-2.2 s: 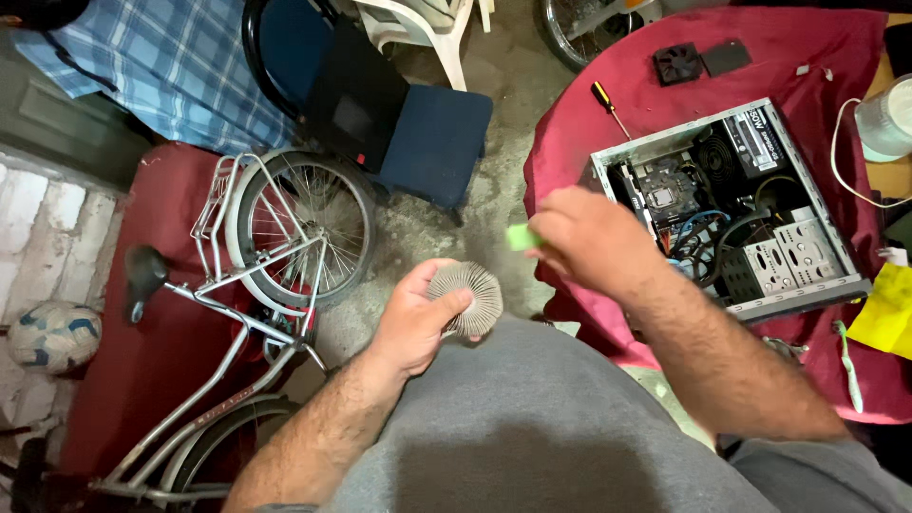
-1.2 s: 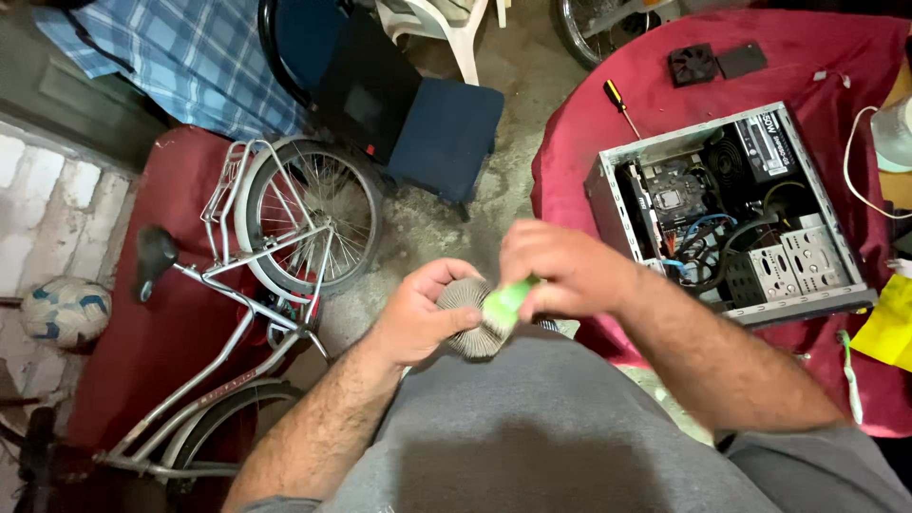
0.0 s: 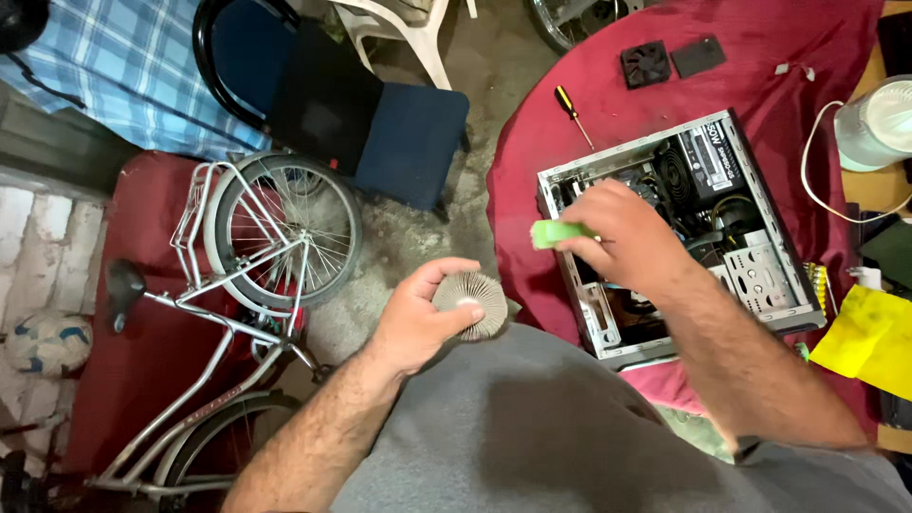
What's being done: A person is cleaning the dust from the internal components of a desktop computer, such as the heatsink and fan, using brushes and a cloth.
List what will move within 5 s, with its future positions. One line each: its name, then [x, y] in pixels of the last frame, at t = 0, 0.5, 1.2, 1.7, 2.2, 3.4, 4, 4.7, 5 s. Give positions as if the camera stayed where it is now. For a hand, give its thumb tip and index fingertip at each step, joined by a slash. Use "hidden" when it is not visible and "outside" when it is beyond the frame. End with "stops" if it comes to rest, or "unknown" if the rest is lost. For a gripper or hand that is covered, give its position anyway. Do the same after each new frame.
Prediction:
round finned aluminum heatsink: [470, 305] [444, 278] [312, 205] [317, 193] [369, 150] [382, 264] [491, 358] [689, 357] [678, 352]
small green scrub brush: [559, 234] [475, 255] [337, 209] [405, 148] [545, 146] [553, 160] stops
yellow and black screwdriver: [571, 114] [571, 114] [571, 114] [571, 114] [571, 114] [507, 236] [661, 405] outside hidden
left hand: [477, 310]/[469, 263] [454, 289]/[443, 253] [323, 217]/[331, 187] [317, 205]/[329, 140] [375, 162]/[368, 133] [373, 270]/[372, 243] [491, 353]/[497, 328] [695, 350]/[692, 327] [681, 344]/[678, 324]
right hand: [548, 249]/[556, 231] [477, 267]/[488, 245] [351, 208]/[367, 189] [404, 175]/[420, 154] [552, 153]/[555, 145] [532, 271]/[525, 280] [651, 452]/[636, 442] outside outside

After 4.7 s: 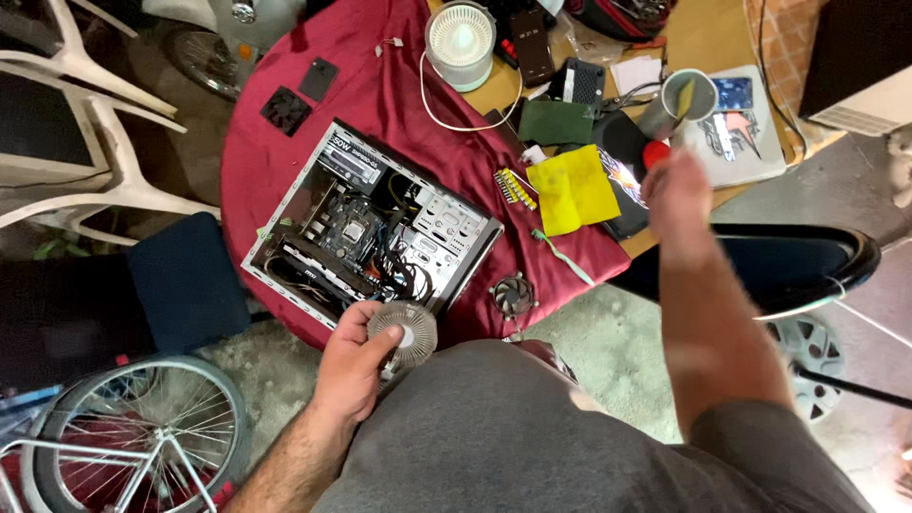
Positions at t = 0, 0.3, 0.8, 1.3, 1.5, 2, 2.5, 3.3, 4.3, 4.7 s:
round finned aluminum heatsink: [403, 335] [395, 337] [331, 399] [246, 485] [221, 474] [230, 422] [255, 375] [140, 472] [135, 482] [144, 479]
green and white toothbrush: [561, 256] [561, 256] [561, 256] [561, 256] [561, 256] [558, 254] [592, 234] [245, 421] [220, 445] [215, 396]
left hand: [400, 328]/[392, 309] [390, 330]/[381, 316] [325, 406]/[312, 370] [252, 494]/[242, 446] [235, 486]/[224, 452] [228, 419]/[212, 403] [248, 381]/[243, 358] [147, 477]/[119, 471] [143, 483]/[102, 489] [156, 483]/[115, 487]
right hand: [666, 149]/[661, 163] [599, 176]/[592, 175] [411, 383]/[405, 366] [264, 486]/[263, 470] [305, 462]/[306, 443] [559, 274]/[559, 269] [596, 258]/[605, 252] [242, 429]/[239, 403] [218, 453]/[221, 426] [210, 433]/[221, 414]

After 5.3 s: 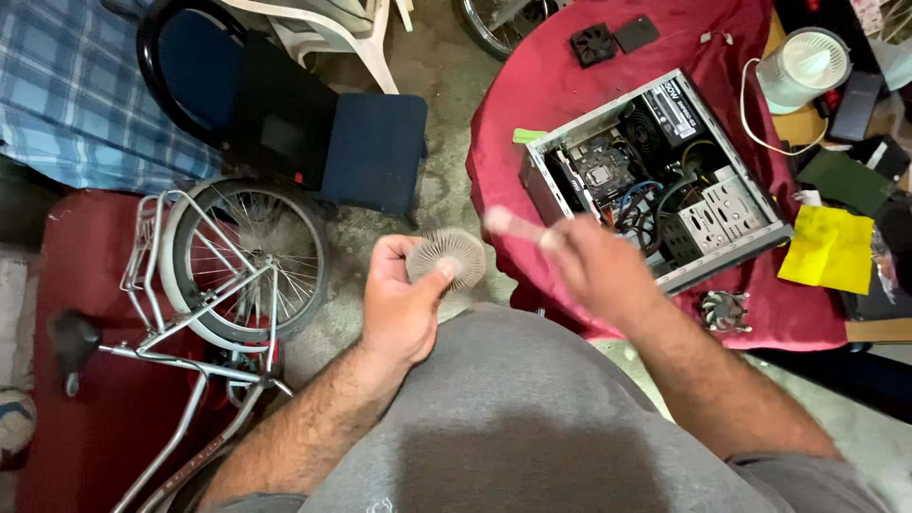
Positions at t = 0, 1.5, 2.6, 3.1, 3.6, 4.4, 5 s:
round finned aluminum heatsink: [446, 261] [468, 297] [483, 305] [485, 303] [485, 302] [472, 273] [474, 267]
green and white toothbrush: [542, 235] [554, 290] [580, 256] [543, 294] [564, 292] [578, 235] [571, 253]
left hand: [457, 268]/[421, 258] [460, 285]/[463, 255] [487, 345]/[510, 271] [463, 305]/[505, 270] [494, 316]/[493, 284] [479, 282]/[460, 257] [481, 273]/[459, 259]
right hand: [543, 268]/[544, 254] [559, 286]/[558, 279] [589, 267]/[585, 278] [556, 298]/[547, 282] [578, 301]/[563, 301] [582, 253]/[582, 236] [577, 259]/[578, 243]

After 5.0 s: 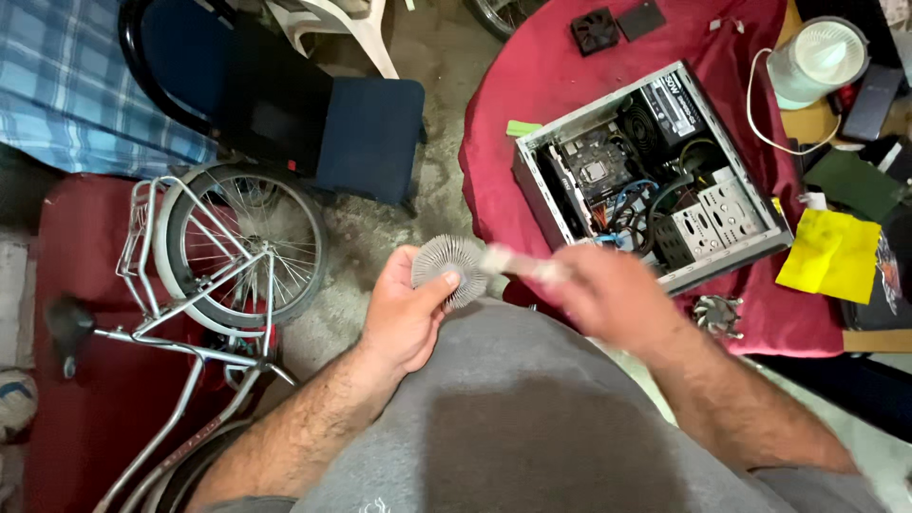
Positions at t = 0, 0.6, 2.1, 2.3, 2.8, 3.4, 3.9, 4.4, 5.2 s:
round finned aluminum heatsink: [450, 272] [452, 253] [303, 221] [299, 215] [369, 232] [424, 292] [448, 249] [421, 250] [461, 279]
green and white toothbrush: [539, 269] [593, 242] [397, 266] [427, 197] [551, 187] [584, 237] [506, 259] [585, 156] [590, 269]
left hand: [457, 279]/[435, 264] [464, 260]/[443, 236] [297, 236]/[279, 213] [303, 230]/[285, 207] [363, 240]/[334, 217] [418, 312]/[373, 275] [458, 264]/[434, 208] [435, 264]/[397, 250] [469, 306]/[428, 278]
right hand: [556, 268]/[558, 249] [603, 257]/[592, 249] [415, 266]/[405, 255] [431, 229]/[436, 217] [552, 202]/[552, 192] [591, 252]/[581, 251] [528, 267]/[521, 265] [587, 186]/[587, 178] [606, 271]/[595, 265]

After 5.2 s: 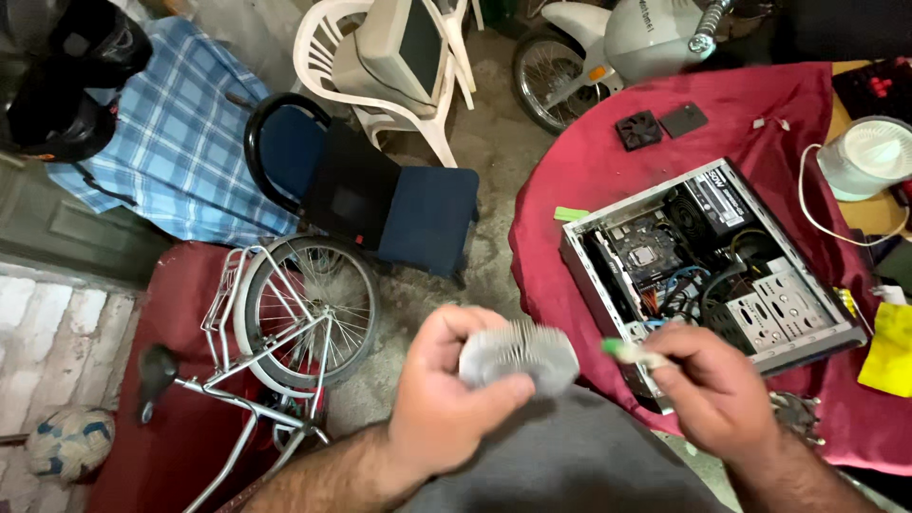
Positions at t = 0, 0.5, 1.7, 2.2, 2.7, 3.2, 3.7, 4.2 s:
round finned aluminum heatsink: [519, 361] [525, 344] [520, 332] [513, 325] [530, 321] [661, 374] [899, 403] [855, 395]
green and white toothbrush: [643, 358] [582, 333] [591, 313] [603, 328] [641, 312] [732, 404] outside [888, 414]
left hand: [526, 387]/[489, 358] [532, 355]/[511, 329] [525, 339]/[497, 314] [516, 333]/[495, 303] [524, 325]/[509, 302] [638, 384]/[621, 348] [693, 384]/[696, 354] [682, 365]/[682, 359]
right hand: [659, 361]/[647, 354] [602, 352]/[591, 340] [603, 337]/[594, 335] [627, 325]/[626, 311] [650, 339]/[649, 326] [703, 414]/[710, 372] [891, 422]/[867, 425] [866, 420]/[851, 427]

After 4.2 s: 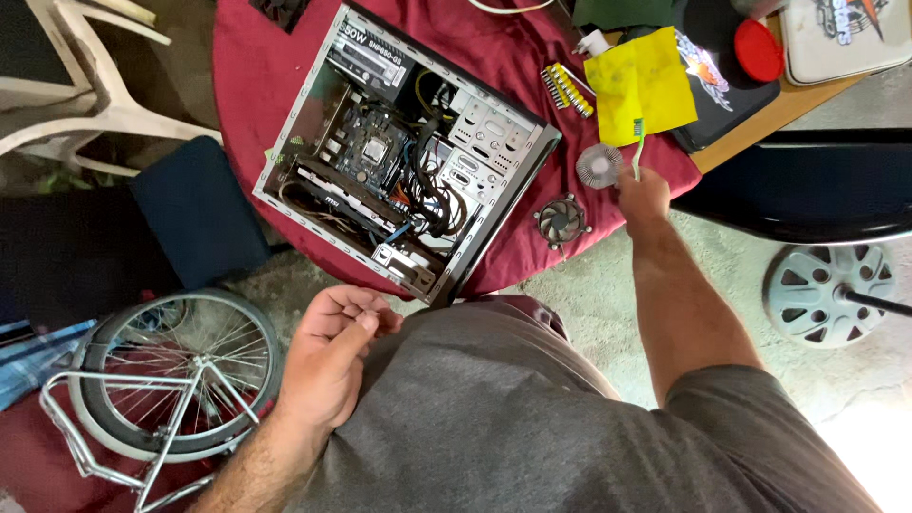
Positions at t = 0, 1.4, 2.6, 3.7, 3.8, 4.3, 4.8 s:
green and white toothbrush: [637, 157] [495, 278] [153, 429] [117, 408] [122, 392] [113, 441] [177, 387]
round CPU cooler fan with mounting pins: [561, 219] [437, 291] [133, 457] [120, 431] [119, 431] [114, 435] [61, 448]
left hand: [370, 315]/[373, 303] [303, 445]/[294, 371] outside/[60, 464] [64, 473]/[46, 436] [73, 474]/[53, 443] [72, 479]/[48, 453] [11, 504]/outside
right hand: [624, 173]/[619, 186] [454, 310]/[462, 293] [159, 449]/[155, 438] [144, 412]/[143, 393] [150, 401]/[153, 383] [141, 421]/[129, 407] [200, 392]/[189, 384]

